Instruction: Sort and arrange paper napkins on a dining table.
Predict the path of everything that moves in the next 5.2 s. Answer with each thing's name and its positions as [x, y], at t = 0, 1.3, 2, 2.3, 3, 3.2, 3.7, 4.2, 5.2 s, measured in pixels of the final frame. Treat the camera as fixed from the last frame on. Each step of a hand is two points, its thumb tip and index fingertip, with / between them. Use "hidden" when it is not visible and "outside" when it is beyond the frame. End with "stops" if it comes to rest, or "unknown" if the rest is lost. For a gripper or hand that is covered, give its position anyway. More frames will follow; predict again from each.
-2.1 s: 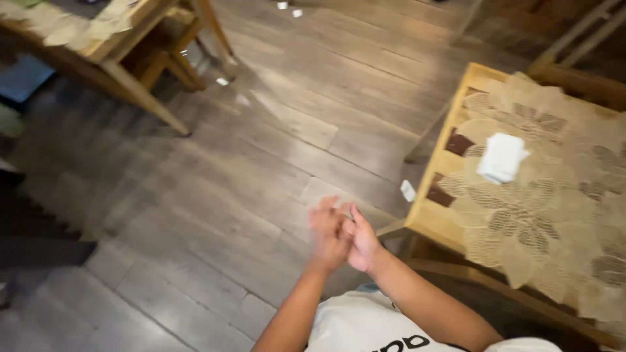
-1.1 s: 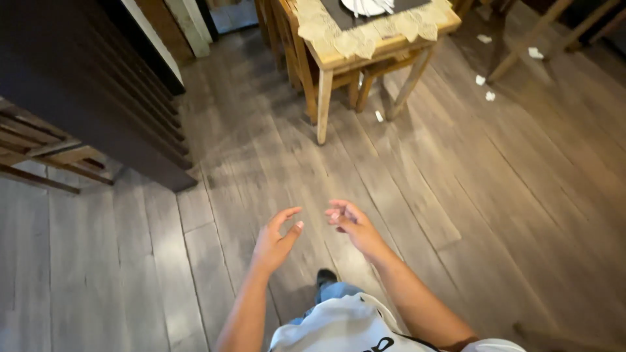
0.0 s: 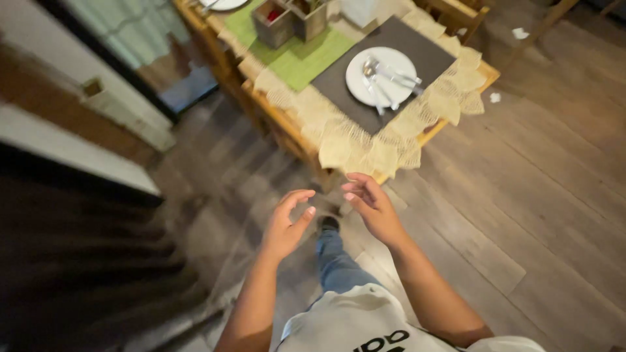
bunch of white paper napkins: hidden [381, 23] [378, 29] [383, 25] [386, 5] [388, 2] [403, 122] [408, 245] [491, 284]
left hand: [313, 210]/[312, 193] [374, 28]/[383, 15] [373, 26]/[377, 25] [370, 25]/[376, 22] [377, 6]/[382, 3] [381, 2]/outside [369, 122]/[374, 111] [395, 254]/[396, 260] [499, 274]/[487, 300]
right hand: [349, 199]/[349, 179] [380, 29]/[387, 17] [385, 31]/[386, 34] [385, 34]/[387, 27] [386, 13]/[389, 10] [391, 16]/[395, 12] [393, 135]/[400, 139] [372, 249]/[386, 254] [483, 296]/[495, 305]

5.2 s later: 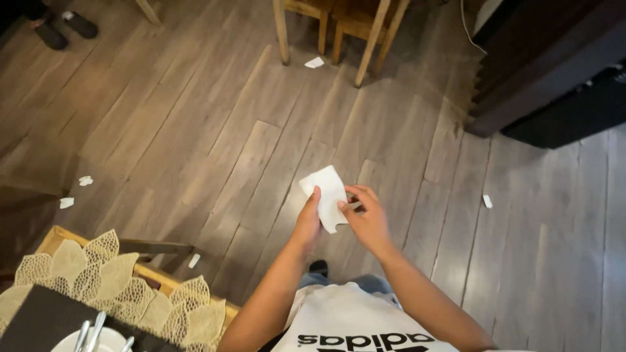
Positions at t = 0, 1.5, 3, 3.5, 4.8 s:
bunch of white paper napkins: [326, 197] outside outside outside outside
left hand: [314, 189]/[341, 190] outside outside outside outside
right hand: [339, 204]/[343, 189] outside outside outside outside

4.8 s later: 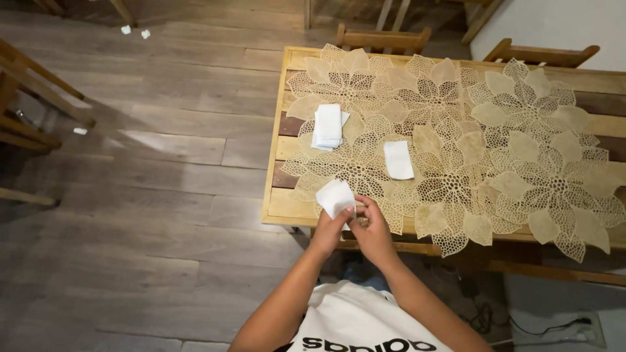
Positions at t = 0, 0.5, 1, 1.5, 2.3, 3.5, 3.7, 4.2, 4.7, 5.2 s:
bunch of white paper napkins: [336, 199] [336, 198] [344, 194] [351, 186] [338, 206] [347, 198] [352, 194] [349, 190] [336, 183] [326, 198]
few folded white paper napkins: hidden hidden hidden hidden hidden [406, 160] [434, 115] [398, 161] [405, 159] [405, 159]
left hand: [348, 209]/[351, 200] [346, 212]/[343, 195] [355, 206]/[351, 192] [363, 196]/[356, 181] [347, 213]/[343, 199] [356, 201]/[360, 189] [359, 197]/[362, 187] [349, 185]/[359, 181] [343, 187]/[346, 177] [337, 203]/[332, 187]
right hand: [350, 222]/[353, 198] [346, 213]/[346, 209] [357, 208]/[355, 197] [363, 198]/[363, 188] [348, 219]/[348, 212] [412, 161]/[411, 151] [440, 123]/[436, 111] [408, 163]/[421, 156] [350, 202]/[343, 191] [341, 219]/[340, 194]

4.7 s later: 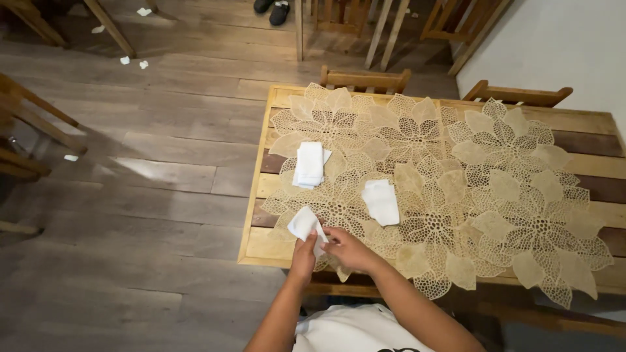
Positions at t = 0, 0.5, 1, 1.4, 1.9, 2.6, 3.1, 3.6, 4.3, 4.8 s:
bunch of white paper napkins: [307, 227] [295, 243] [305, 231] [319, 220] [328, 197] [327, 193] [331, 187] [335, 203] [340, 180] [308, 145]
folded white paper napkin: hidden hidden hidden hidden hidden [358, 195] [352, 204] [384, 178] [372, 189] [372, 189]
left hand: [313, 232]/[319, 220] [306, 249]/[304, 231] [315, 239]/[316, 230] [334, 228]/[334, 217] [343, 204]/[344, 196] [342, 201]/[341, 197] [334, 190]/[348, 190] [336, 195]/[342, 196] [343, 183]/[344, 183] [292, 143]/[287, 134]
right hand: [320, 248]/[315, 235] [309, 267]/[310, 240] [319, 255]/[322, 237] [338, 243]/[338, 221] [343, 211]/[344, 194] [369, 190]/[367, 186] [369, 197]/[365, 192] [396, 175]/[392, 172] [350, 191]/[348, 181] [314, 149]/[312, 148]

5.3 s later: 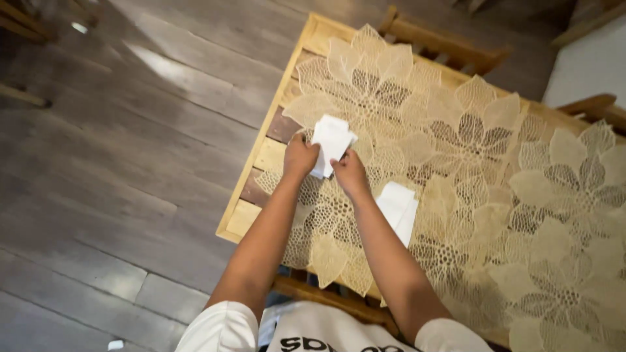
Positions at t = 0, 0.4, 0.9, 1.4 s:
bunch of white paper napkins: [333, 145] [332, 159] [384, 225] [409, 222]
stack of folded white napkins: [329, 143] [328, 156] [383, 216] [407, 222]
left hand: [317, 144]/[305, 136] [322, 157]/[305, 145] [377, 221]/[375, 206] [393, 228]/[379, 211]
right hand: [330, 161]/[339, 153] [334, 167]/[344, 156] [387, 237]/[397, 216] [408, 241]/[430, 227]

